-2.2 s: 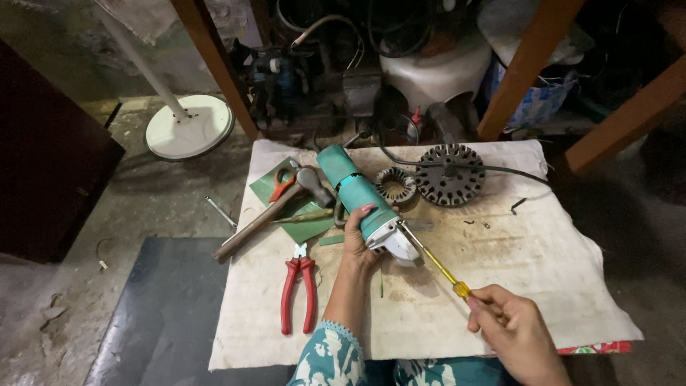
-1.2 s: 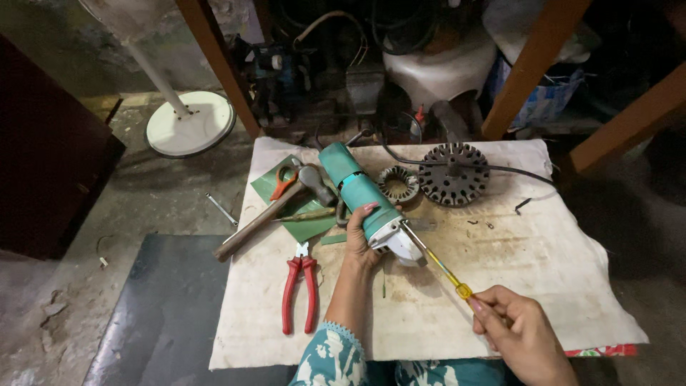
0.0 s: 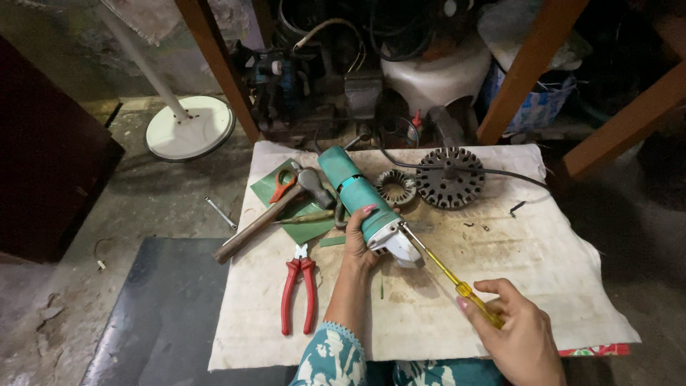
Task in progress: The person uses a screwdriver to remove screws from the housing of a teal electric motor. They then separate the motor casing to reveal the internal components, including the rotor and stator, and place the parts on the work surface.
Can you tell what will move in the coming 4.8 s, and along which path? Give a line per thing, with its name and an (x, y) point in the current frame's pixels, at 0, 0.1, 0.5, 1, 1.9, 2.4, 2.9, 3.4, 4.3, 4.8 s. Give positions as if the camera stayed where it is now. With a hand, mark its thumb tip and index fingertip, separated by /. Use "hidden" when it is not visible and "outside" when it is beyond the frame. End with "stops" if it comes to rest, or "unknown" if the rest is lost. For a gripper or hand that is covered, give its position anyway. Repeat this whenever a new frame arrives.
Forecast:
yellow screwdriver: (458, 284) (458, 285) (461, 281) (455, 287) (457, 287) (456, 287) (474, 288) (435, 288) stops
right hand: (465, 308)/(478, 298) (468, 299)/(476, 296) (468, 304)/(480, 294) (465, 311)/(472, 302) (462, 312)/(473, 300) (459, 310)/(471, 300) (479, 312)/(491, 302) (419, 243)/(427, 236) (408, 226)/(413, 226) (407, 227)/(411, 228)

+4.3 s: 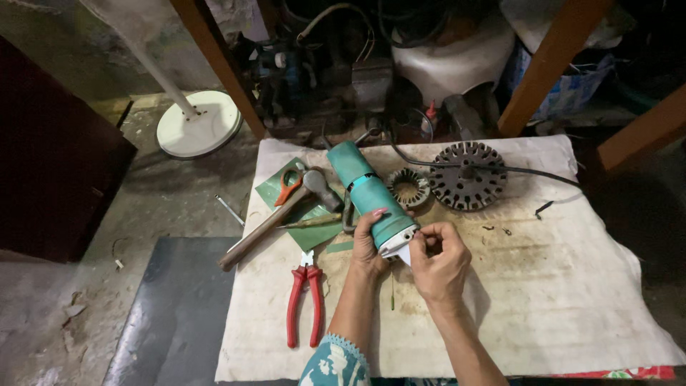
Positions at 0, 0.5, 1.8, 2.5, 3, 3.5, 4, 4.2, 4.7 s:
rotor with silver gear head: (401, 246) (402, 247) (403, 249) (406, 247) (406, 249) (402, 250) (401, 254) (400, 256) (410, 268)
small dark screw: (419, 234) (418, 233) hidden (505, 232) stops
right hand: (418, 235)/(424, 235) (417, 235)/(422, 236) (531, 230)/(537, 227) (452, 262)/(471, 239) (404, 282)/(421, 241) (416, 278)/(405, 234) (414, 275)/(406, 234) (415, 283)/(410, 238) (425, 298)/(423, 253)

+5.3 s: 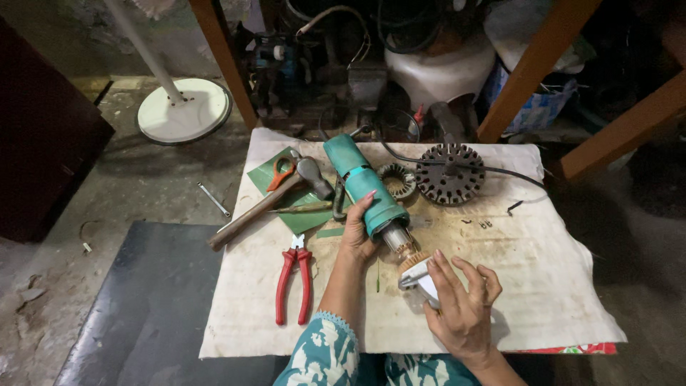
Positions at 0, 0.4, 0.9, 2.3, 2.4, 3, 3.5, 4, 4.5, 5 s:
teal motor housing: (363, 184) (363, 185) (368, 189) (375, 198) (373, 196) (373, 192) (372, 198) (376, 199) stops
rotor with silver gear head: (416, 268) (438, 298) (482, 334) (487, 268) (485, 267) (475, 267) stops
black plastic baffle ring: hidden hidden hidden (390, 227) (388, 224) (387, 214) (387, 222) (398, 233) (404, 249) (403, 250)
left hand: (370, 195)/(380, 192) (371, 196)/(383, 195) (373, 197)/(384, 194) (349, 195)/(398, 190) (345, 193)/(391, 183) (340, 192)/(385, 177) (341, 200)/(383, 186) (361, 204)/(390, 193) (375, 212)/(405, 208) (370, 211)/(402, 205)
right hand: (430, 301)/(434, 261) (450, 323)/(456, 287) (492, 362)/(505, 319) (479, 296)/(501, 263) (477, 296)/(500, 264) (461, 311)/(490, 291) (453, 327)/(456, 322) (414, 311)/(418, 293) (418, 242)/(431, 223) (421, 243)/(428, 243)

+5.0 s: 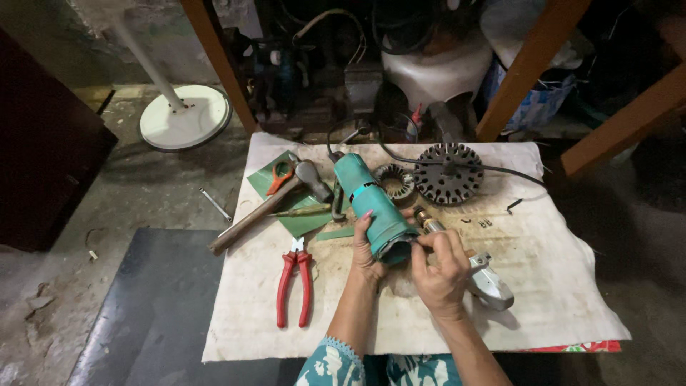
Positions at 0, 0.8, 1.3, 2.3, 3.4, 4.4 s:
black plastic baffle ring: (400, 251) (412, 250) (446, 246) (422, 251) (404, 248) (412, 248)
right hand: (418, 243)/(425, 243) (436, 249)/(446, 247) (459, 250)/(468, 249) (446, 254)/(451, 247) (418, 241)/(426, 231) (389, 259)/(434, 233)

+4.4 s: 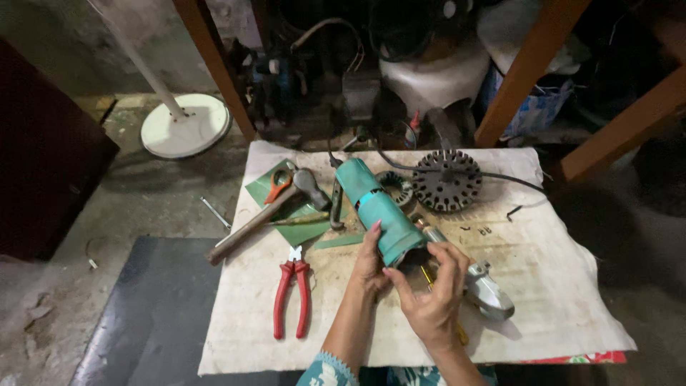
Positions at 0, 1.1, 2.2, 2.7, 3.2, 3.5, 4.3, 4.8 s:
teal motor housing: (377, 210) (392, 188) (391, 196) (391, 196) (385, 192) stops
black plastic baffle ring: (411, 257) (395, 190) (396, 199) (393, 199) (449, 178) (447, 177) (399, 201) (386, 197)
left hand: (377, 223)/(406, 221) (406, 205)/(381, 154) (402, 208)/(389, 170) (400, 207)/(387, 168) (402, 205)/(385, 168) (401, 203)/(386, 168) (396, 202)/(384, 165) (396, 202)/(383, 164)
right hand: (388, 270)/(432, 243) (371, 222)/(411, 156) (415, 187)/(424, 185) (408, 185)/(426, 183) (472, 171)/(476, 171) (469, 174)/(474, 175) (416, 186)/(427, 187) (402, 180)/(415, 182)

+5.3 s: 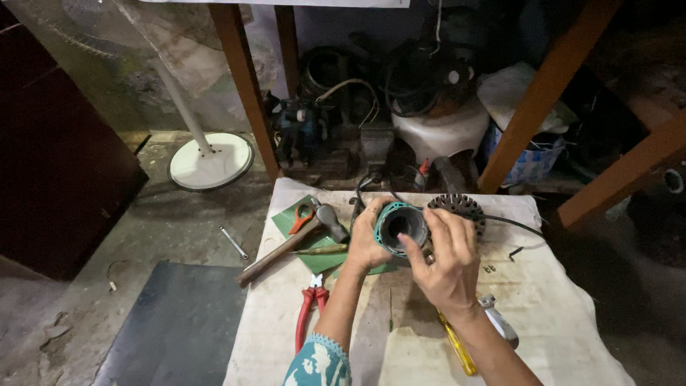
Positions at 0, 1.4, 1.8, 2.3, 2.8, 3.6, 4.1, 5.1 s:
red-handled pliers: (312, 310) (312, 310) (312, 310) (312, 310) (312, 310) (312, 310) (312, 310) (395, 313)
right hand: (403, 235)/(428, 210) (380, 249)/(421, 211) (387, 244)/(424, 210) (385, 246)/(425, 210) (386, 243)/(424, 209) (406, 265)/(439, 243) (324, 327)/(329, 300) (396, 336)/(398, 328)

